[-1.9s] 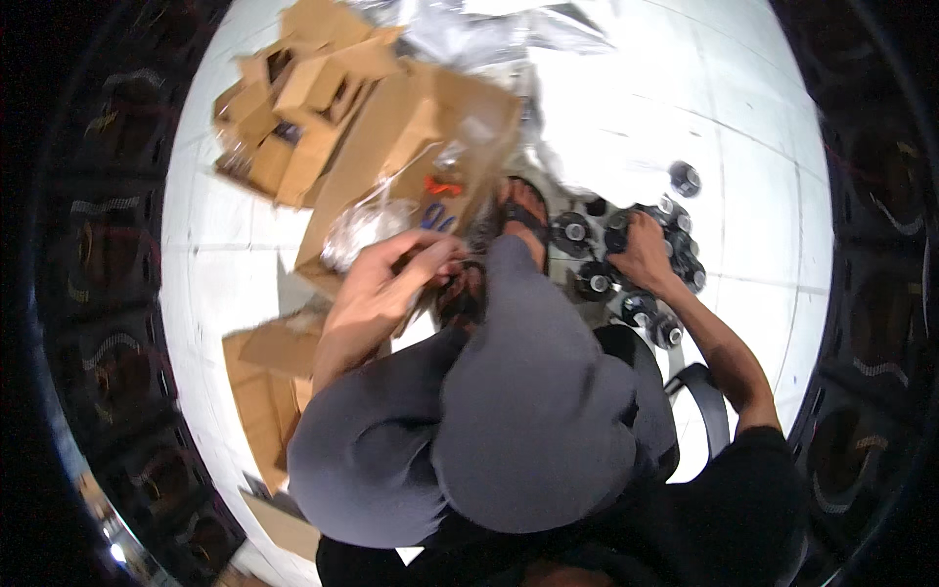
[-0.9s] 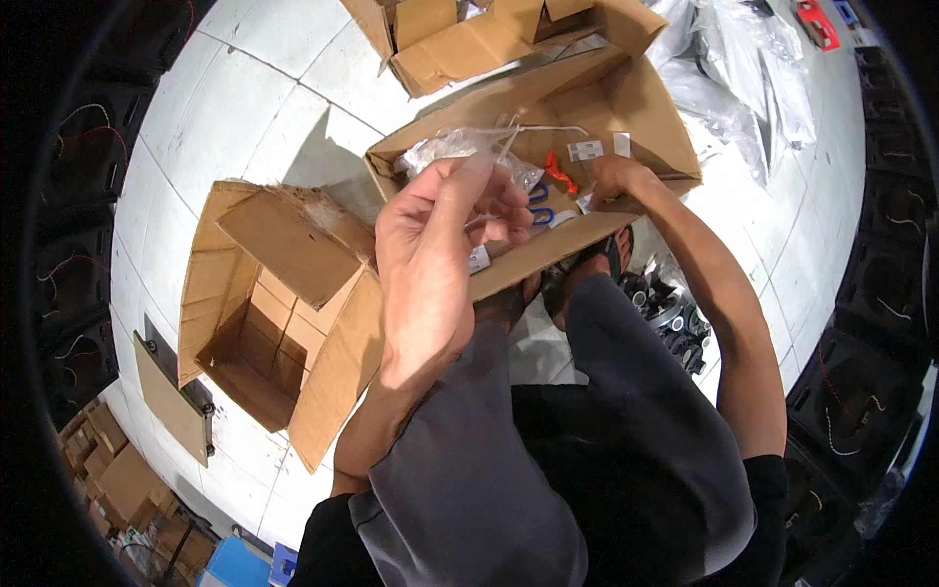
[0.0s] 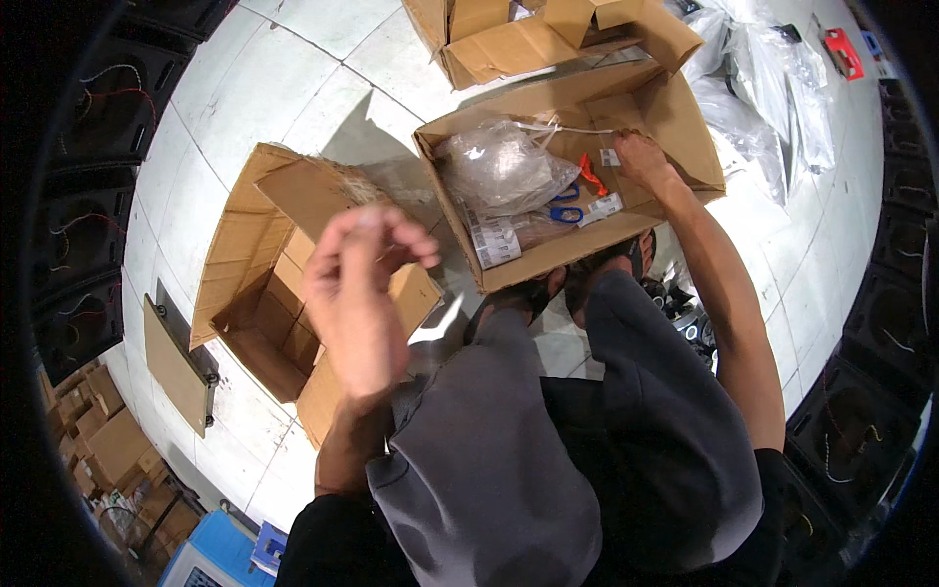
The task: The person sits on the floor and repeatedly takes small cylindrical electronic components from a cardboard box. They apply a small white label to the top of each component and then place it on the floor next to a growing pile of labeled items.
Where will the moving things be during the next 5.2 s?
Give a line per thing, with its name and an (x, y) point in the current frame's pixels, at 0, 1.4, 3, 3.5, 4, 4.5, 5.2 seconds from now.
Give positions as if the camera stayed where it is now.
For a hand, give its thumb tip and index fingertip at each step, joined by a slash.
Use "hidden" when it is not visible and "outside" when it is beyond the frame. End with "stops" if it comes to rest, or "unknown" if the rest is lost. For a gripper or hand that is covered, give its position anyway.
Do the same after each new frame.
white QR label sheet: (610, 156) (691, 242) (778, 175) (748, 195) (769, 196) (789, 185) (765, 197)
small cardboard box: hidden hidden hidden hidden hidden (364, 247) (380, 234)
left hand: (368, 214)/(397, 218) (373, 236)/(364, 217) (364, 251)/(366, 225) (357, 241)/(362, 224) (368, 250)/(374, 237) (363, 262)/(363, 240) (376, 243)/(375, 210)
right hand: (629, 163)/(624, 150) (694, 266)/(696, 251) (782, 231)/(773, 195) (750, 253)/(750, 222) (768, 245)/(767, 205) (785, 200)/(778, 205) (780, 194)/(777, 218)

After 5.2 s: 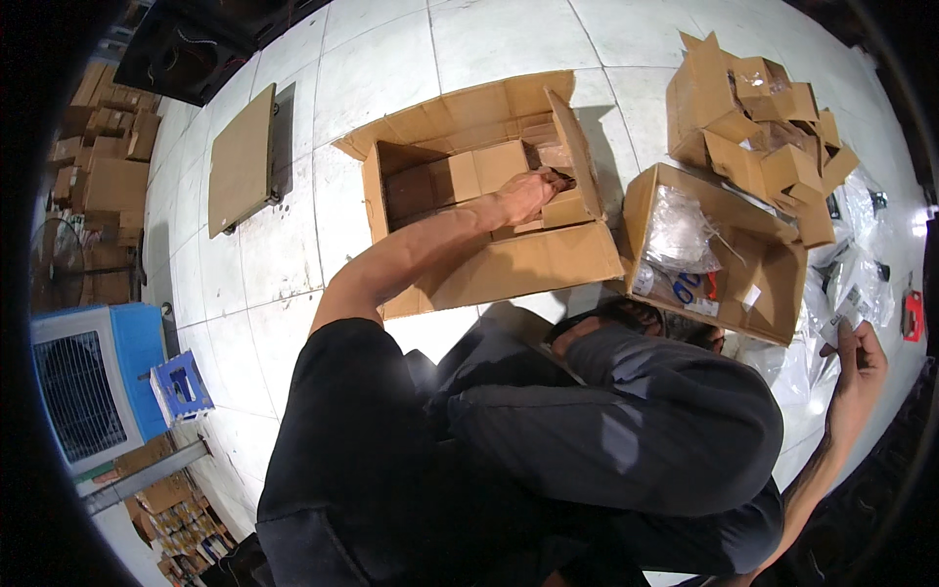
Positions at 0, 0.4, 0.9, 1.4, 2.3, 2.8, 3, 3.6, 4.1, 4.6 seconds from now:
white QR label sheet: (842, 318) (854, 324) (847, 315) (842, 314) (822, 305) (834, 322) (833, 311) (857, 321) (856, 321) (858, 310)
clear plastic wrapper: hidden hidden hidden hidden hidden hidden (520, 166) (735, 222) hidden hidden
left hand: (547, 206)/(565, 184) (558, 194)/(577, 181) (536, 205)/(534, 198) (538, 209)/(558, 193) (522, 224)/(542, 188) (531, 227)/(548, 179) (502, 204)/(512, 148) (708, 233)/(725, 194) (488, 152)/(486, 148) (515, 192)/(517, 185)
right hand: (845, 326)/(838, 340) (850, 335)/(843, 349) (842, 326)/(837, 345) (840, 325)/(834, 340) (822, 319)/(819, 332) (829, 334)/(826, 343) (831, 322)/(825, 322) (852, 332)/(845, 328) (851, 336)/(845, 345) (851, 324)/(843, 336)

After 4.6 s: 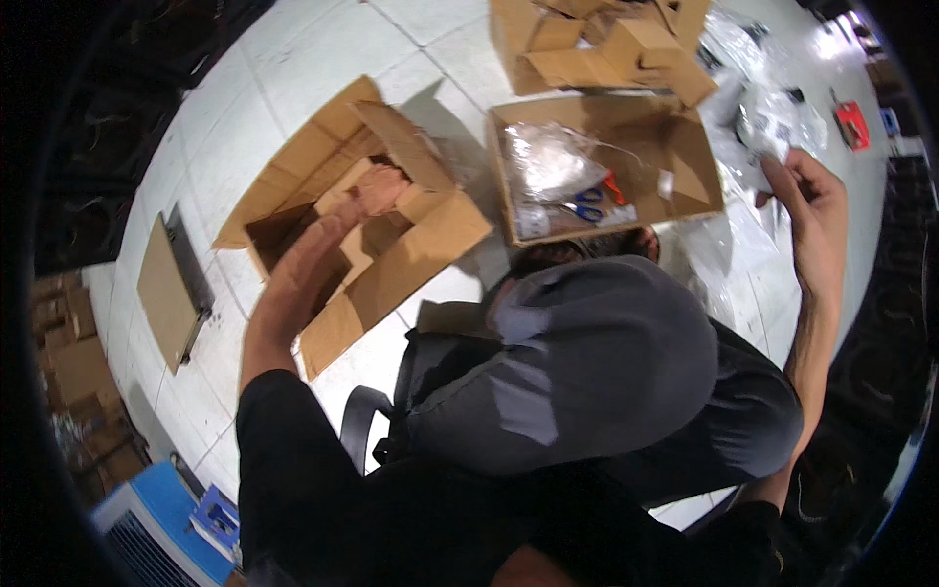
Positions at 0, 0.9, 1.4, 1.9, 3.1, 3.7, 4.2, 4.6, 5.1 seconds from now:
white QR label sheet: (769, 147) (759, 163) (719, 138) (663, 136) (624, 112) (616, 102) (620, 103) (624, 105) (569, 72)
round black speaker driver: hidden (336, 201) (513, 231) (632, 227) (615, 181) (604, 170) (619, 181) (609, 174) (591, 139)
left hand: (396, 201)/(396, 194) (338, 216)/(320, 195) (458, 161)/(537, 162) (650, 147)/(656, 147) (580, 144)/(628, 129) (571, 136)/(618, 122) (585, 139)/(635, 127) (571, 138)/(626, 133) (590, 117)/(597, 115)
right hand: (767, 164)/(765, 182) (759, 177)/(756, 189) (726, 164)/(713, 142) (693, 150)/(687, 134) (724, 199)/(738, 172) (654, 233)/(650, 180) (650, 264)/(614, 196) (679, 222)/(711, 117) (616, 192)/(639, 117)

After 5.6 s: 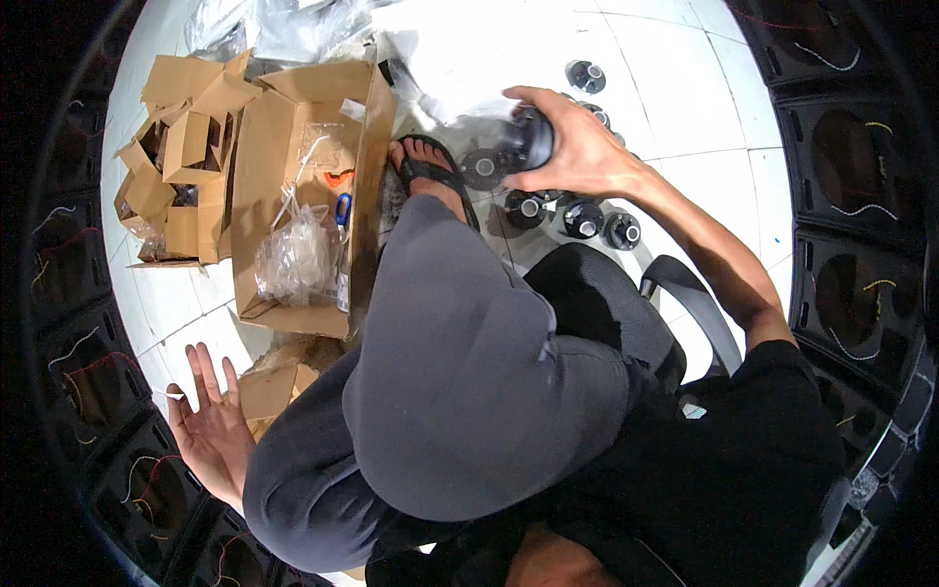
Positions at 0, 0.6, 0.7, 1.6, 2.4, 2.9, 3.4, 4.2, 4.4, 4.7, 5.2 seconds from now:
white QR label sheet: (167, 395) (197, 428) (210, 444) (313, 449) (274, 399) (252, 358) (267, 363) (269, 358) (269, 356) (275, 353) (275, 345)
round black speaker driver: (525, 139) (527, 262) (525, 262) hidden hidden hidden hidden hidden hidden hidden hidden
small cardboard box: (324, 421) (324, 421) (324, 421) (324, 421) (324, 421) (324, 421) (329, 402) (324, 413) (324, 408) (323, 415) (322, 416)
left hand: (174, 401)/(176, 388) (205, 441)/(205, 418) (221, 458)/(219, 431) (315, 455)/(329, 460) (271, 413)/(278, 387) (310, 403)/(312, 409) (332, 396)/(339, 392) (337, 395)/(324, 389) (337, 374)/(330, 369) stops
right hand: (515, 181)/(510, 93) (529, 290)/(528, 244) (524, 288)/(528, 243) (418, 257)/(406, 246) (298, 391)/(268, 395) (274, 364)/(251, 349) (290, 368)/(267, 355) (292, 364)/(272, 350) (292, 362)/(272, 349) (295, 358)/(275, 346) (295, 350)/(275, 340)

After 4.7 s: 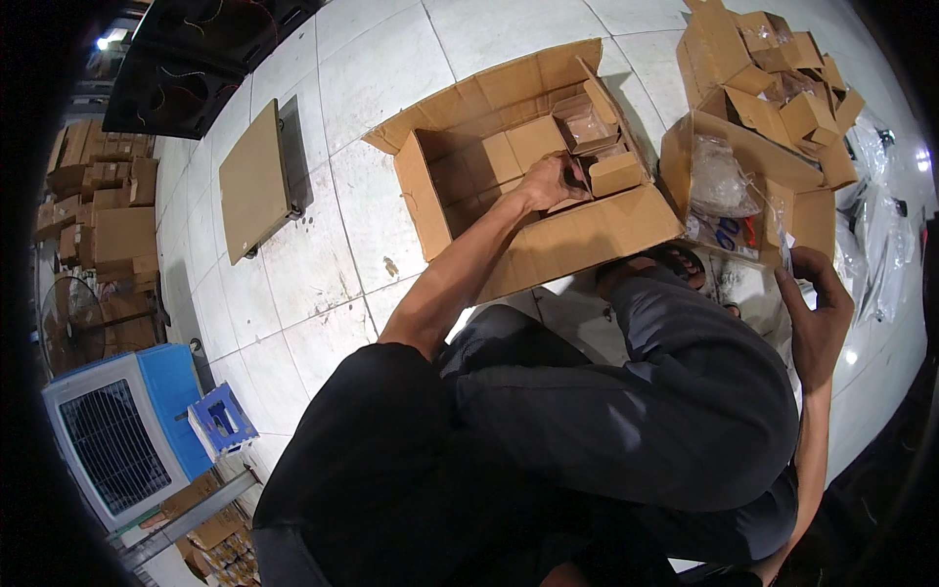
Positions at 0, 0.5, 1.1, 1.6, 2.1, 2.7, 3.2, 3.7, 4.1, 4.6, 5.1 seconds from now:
left hand: (586, 197)/(578, 182) (588, 201)/(592, 188) (536, 189)/(528, 167) (537, 187)/(533, 174) (541, 191)/(538, 190) (527, 190)/(520, 159) (555, 131)/(563, 128) (554, 174)/(553, 170) (567, 159)/(535, 155) (572, 163)/(522, 139) (547, 129)/(522, 120)

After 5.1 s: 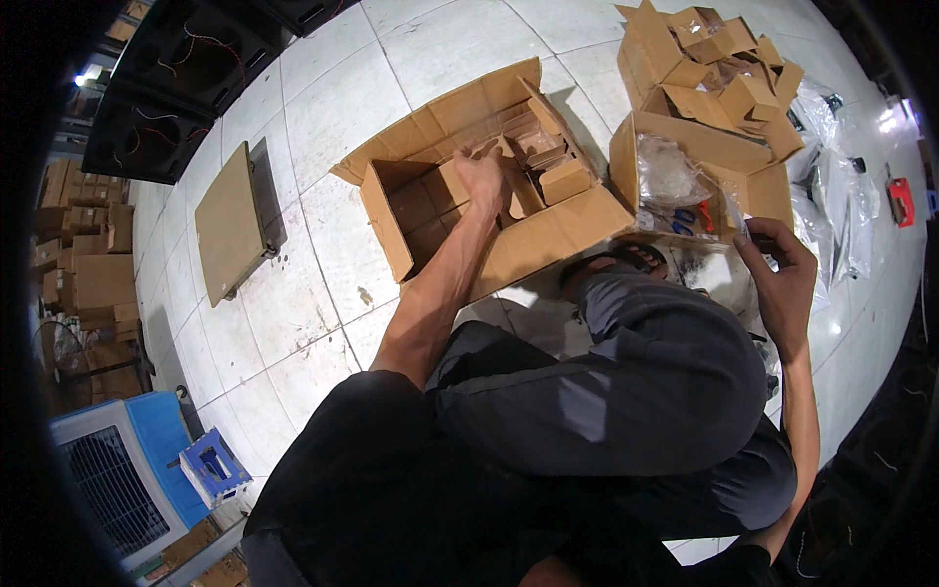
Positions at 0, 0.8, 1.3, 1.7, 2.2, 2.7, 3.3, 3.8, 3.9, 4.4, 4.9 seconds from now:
white QR label sheet: (737, 217) (737, 216) (736, 219) (732, 212) (760, 208) (761, 211) (757, 215) (726, 218) (723, 220) (742, 208) (741, 216)
round black speaker driver: hidden (517, 206) (517, 206) (517, 206) (517, 206) (512, 205) (483, 178) (631, 229) (649, 249) (687, 261) (700, 268)
left hand: (500, 149)/(477, 143) (511, 208)/(510, 210) (501, 206)/(513, 177) (499, 215)/(497, 200) (600, 155)/(585, 91) (499, 205)/(495, 200) (485, 185)/(471, 169) (591, 153)/(652, 177) (628, 165)/(672, 201) (705, 197)/(721, 218) (725, 223)/(733, 233)
right hand: (741, 241)/(747, 229) (744, 240)/(747, 231) (742, 241)/(746, 231) (740, 241)/(744, 226) (764, 237)/(767, 226) (766, 239)/(770, 229) (760, 242)/(764, 230) (747, 234)/(733, 226) (746, 232)/(733, 228) (759, 278)/(768, 238) (752, 248)/(763, 216)

